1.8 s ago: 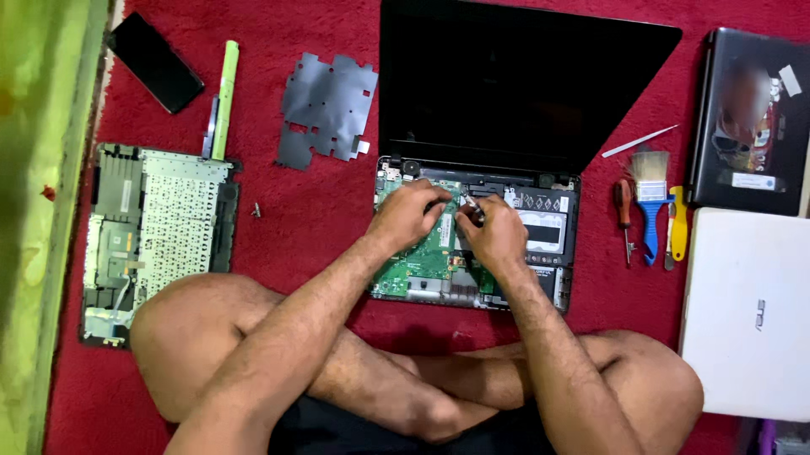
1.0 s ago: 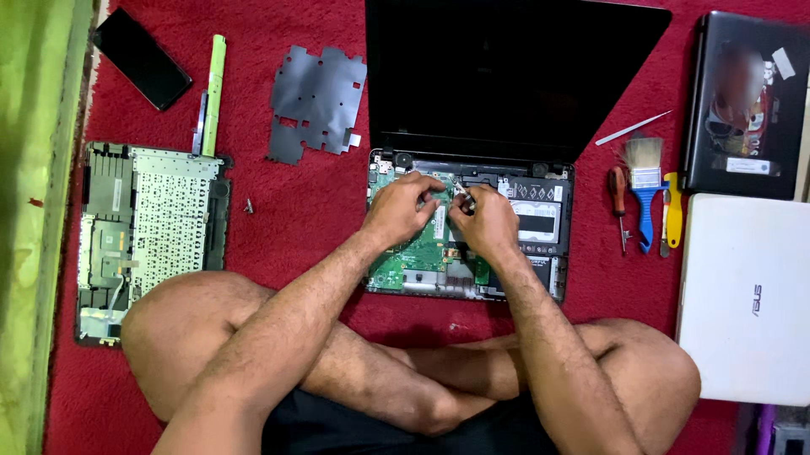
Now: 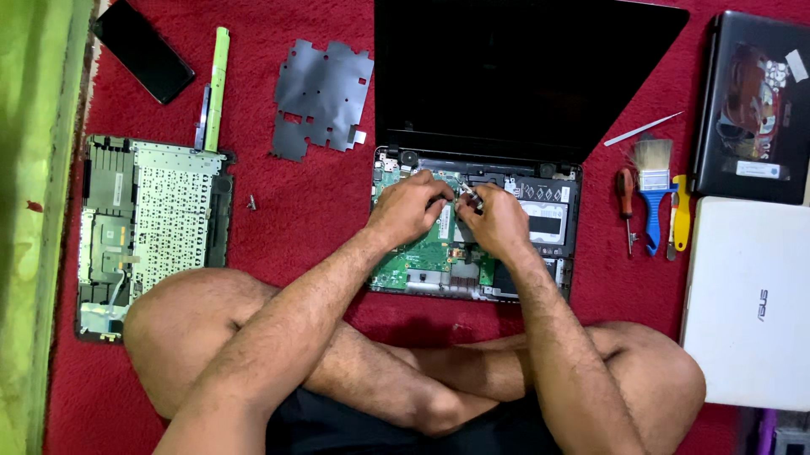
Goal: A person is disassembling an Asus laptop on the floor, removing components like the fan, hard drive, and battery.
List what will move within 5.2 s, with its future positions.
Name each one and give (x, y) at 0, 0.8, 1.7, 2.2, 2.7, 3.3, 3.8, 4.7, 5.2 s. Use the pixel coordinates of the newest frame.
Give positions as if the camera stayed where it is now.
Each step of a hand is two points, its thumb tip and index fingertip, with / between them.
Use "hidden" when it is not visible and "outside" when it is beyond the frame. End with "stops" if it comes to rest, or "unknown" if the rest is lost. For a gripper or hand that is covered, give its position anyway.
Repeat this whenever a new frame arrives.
silver and black precision screwdriver: (473, 198) (473, 199) (473, 199) (473, 199) (474, 200) (525, 192) (501, 194) (475, 179) (474, 180)
left hand: (444, 204)/(447, 201) (444, 201)/(447, 196) (445, 203)/(448, 202) (442, 205)/(446, 195) (454, 203)/(448, 198) (453, 203)/(448, 196) (456, 200)/(449, 192) (449, 189)/(458, 179) (448, 188)/(452, 180)
right hand: (461, 207)/(467, 207) (460, 209)/(465, 207) (460, 208)/(465, 207) (460, 209)/(465, 205) (459, 208)/(465, 205) (501, 198)/(502, 192) (476, 201)/(484, 193) (468, 184)/(467, 174) (468, 187)/(467, 175)

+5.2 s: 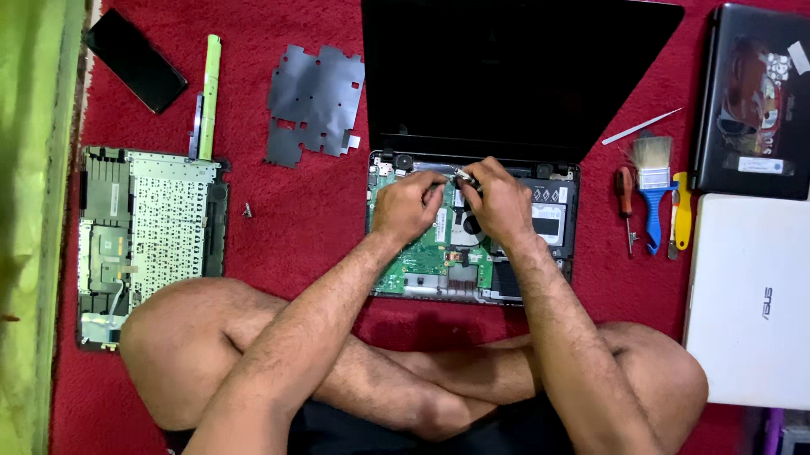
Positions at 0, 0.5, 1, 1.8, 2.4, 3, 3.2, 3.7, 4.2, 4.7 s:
silver and black precision screwdriver: (470, 181) (466, 181) (459, 181) (455, 181) (478, 169) (589, 202) (599, 246) (593, 250) (588, 255) (588, 255)
green and black laptop battery: (208, 99) (208, 99) (208, 99) (208, 99) (208, 99) (208, 99) (207, 94) (195, 70) (421, 212) (482, 161)
left hand: (443, 190)/(447, 181) (443, 190)/(446, 182) (444, 189)/(445, 183) (445, 196)/(446, 185) (445, 201)/(454, 183) (225, 131)/(191, 108) (226, 139)/(201, 123) (223, 113)/(195, 96) (399, 206)/(413, 203) (417, 215)/(422, 212)
right hand: (464, 188)/(463, 176) (459, 188)/(462, 175) (460, 191)/(456, 179) (459, 191)/(459, 181) (459, 182)/(461, 173) (570, 215)/(575, 203) (584, 237)/(591, 227) (580, 199)/(597, 166) (449, 198)/(435, 191) (479, 183)/(482, 150)

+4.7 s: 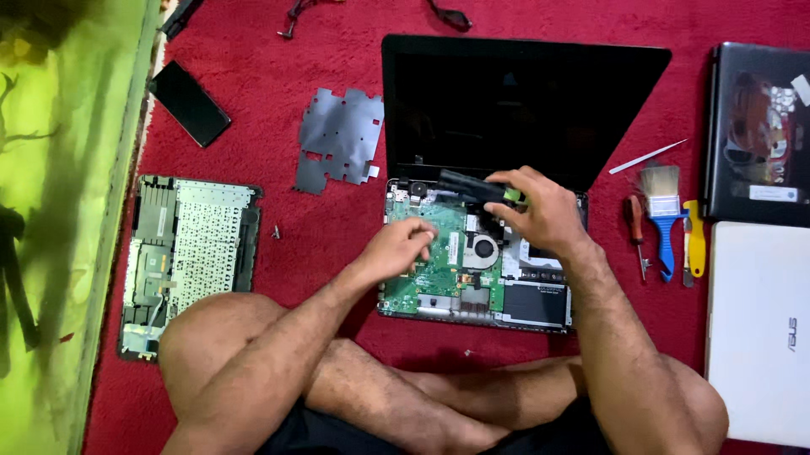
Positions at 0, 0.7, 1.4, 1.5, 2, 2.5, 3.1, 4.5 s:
left hand: (430, 239)/(435, 237) (421, 216)/(423, 205) (412, 207)/(417, 202) (412, 208)/(417, 201) (414, 207)/(419, 201) (428, 231)/(429, 210) (425, 235)/(432, 222) (401, 211)/(404, 202)
right hand: (488, 210)/(490, 179) (478, 202)/(477, 178) (479, 207)/(468, 182) (479, 204)/(466, 181) (479, 207)/(460, 187) (471, 211)/(461, 191) (455, 236)/(440, 217) (420, 212)/(417, 204)

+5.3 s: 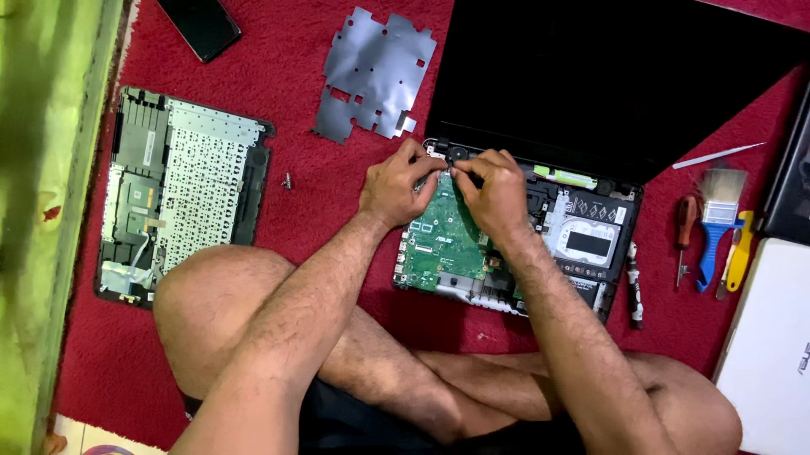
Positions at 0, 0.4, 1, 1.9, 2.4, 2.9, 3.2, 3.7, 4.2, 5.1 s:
silver and black precision screwdriver: (634, 284) (634, 284) (634, 284) (634, 284) (634, 284) (634, 284) (634, 284) (652, 275) (645, 243) (651, 248)
small metal screwdriver bit: (287, 181) (287, 181) (287, 181) (287, 181) (287, 181) (287, 181) (287, 181) (286, 181) (285, 181) (344, 102)
left hand: (437, 174)/(445, 168) (439, 172)/(445, 165) (438, 175)/(446, 169) (436, 175)/(442, 172) (436, 177)/(443, 174) (437, 182)/(448, 177) (436, 160)/(427, 136) (379, 139)/(378, 134) (288, 176)/(280, 176) (338, 109)/(338, 107)
right hand: (455, 173)/(456, 165) (454, 173)/(457, 166) (456, 172)/(455, 168) (455, 178)/(456, 178) (454, 182)/(453, 183) (484, 211)/(480, 193) (612, 245)/(626, 219) (648, 266)/(663, 248) (634, 253)/(640, 233) (633, 249)/(646, 236)

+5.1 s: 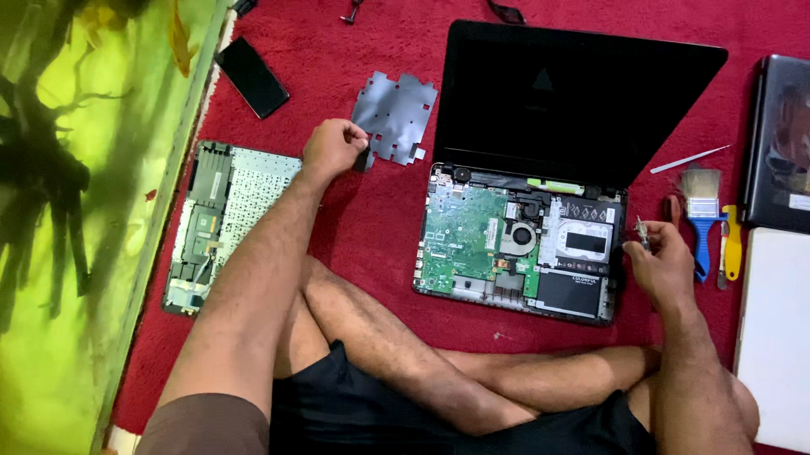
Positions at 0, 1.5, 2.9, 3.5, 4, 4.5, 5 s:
silver and black precision screwdriver: (645, 240) (739, 273) (638, 240) (631, 235) (625, 231) (627, 233) (620, 218)
left hand: (365, 143)/(364, 142) (566, 207)/(583, 165) (316, 218)/(320, 209) (345, 194)/(343, 203) (339, 208)/(326, 206) (327, 177)/(316, 194) (434, 185)/(440, 181)
right hand: (630, 244)/(640, 231) (741, 218)/(744, 227) (621, 244)/(630, 221) (617, 242)/(626, 219) (612, 241)/(618, 218) (613, 239)/(621, 216) (607, 232)/(609, 200)

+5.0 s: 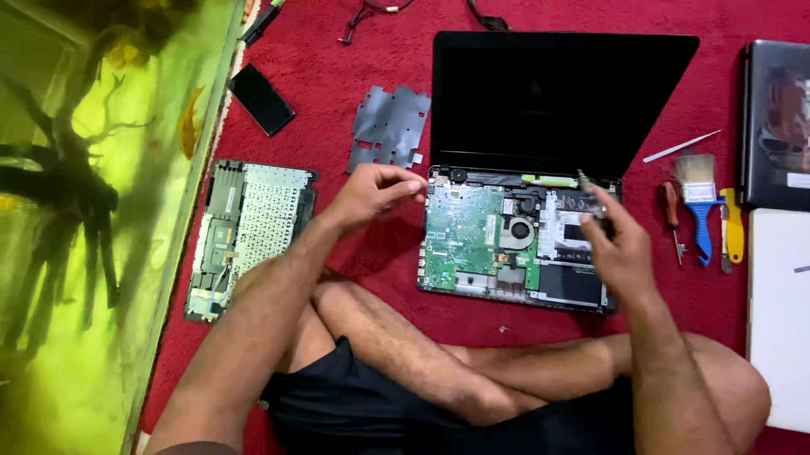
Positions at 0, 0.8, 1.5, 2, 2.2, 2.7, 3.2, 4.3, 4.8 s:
silver and black precision screwdriver: (597, 207) (515, 224) (507, 227) (494, 174) (472, 167) (457, 167) (450, 174) (443, 172) (441, 172)
left hand: (420, 187)/(426, 183) (465, 216)/(468, 208) (459, 218)/(463, 216) (422, 163)/(422, 145) (438, 145)/(431, 90) (437, 140)/(441, 105) (435, 141)/(440, 107) (334, 194)/(332, 193) (324, 218)/(324, 217)
right hand: (592, 223)/(591, 192) (525, 232)/(523, 223) (524, 233)/(516, 223) (484, 169)/(488, 166) (459, 166)/(465, 163) (454, 168)/(458, 163) (447, 172)/(454, 169) (446, 177)/(430, 154) (446, 176)/(431, 154)

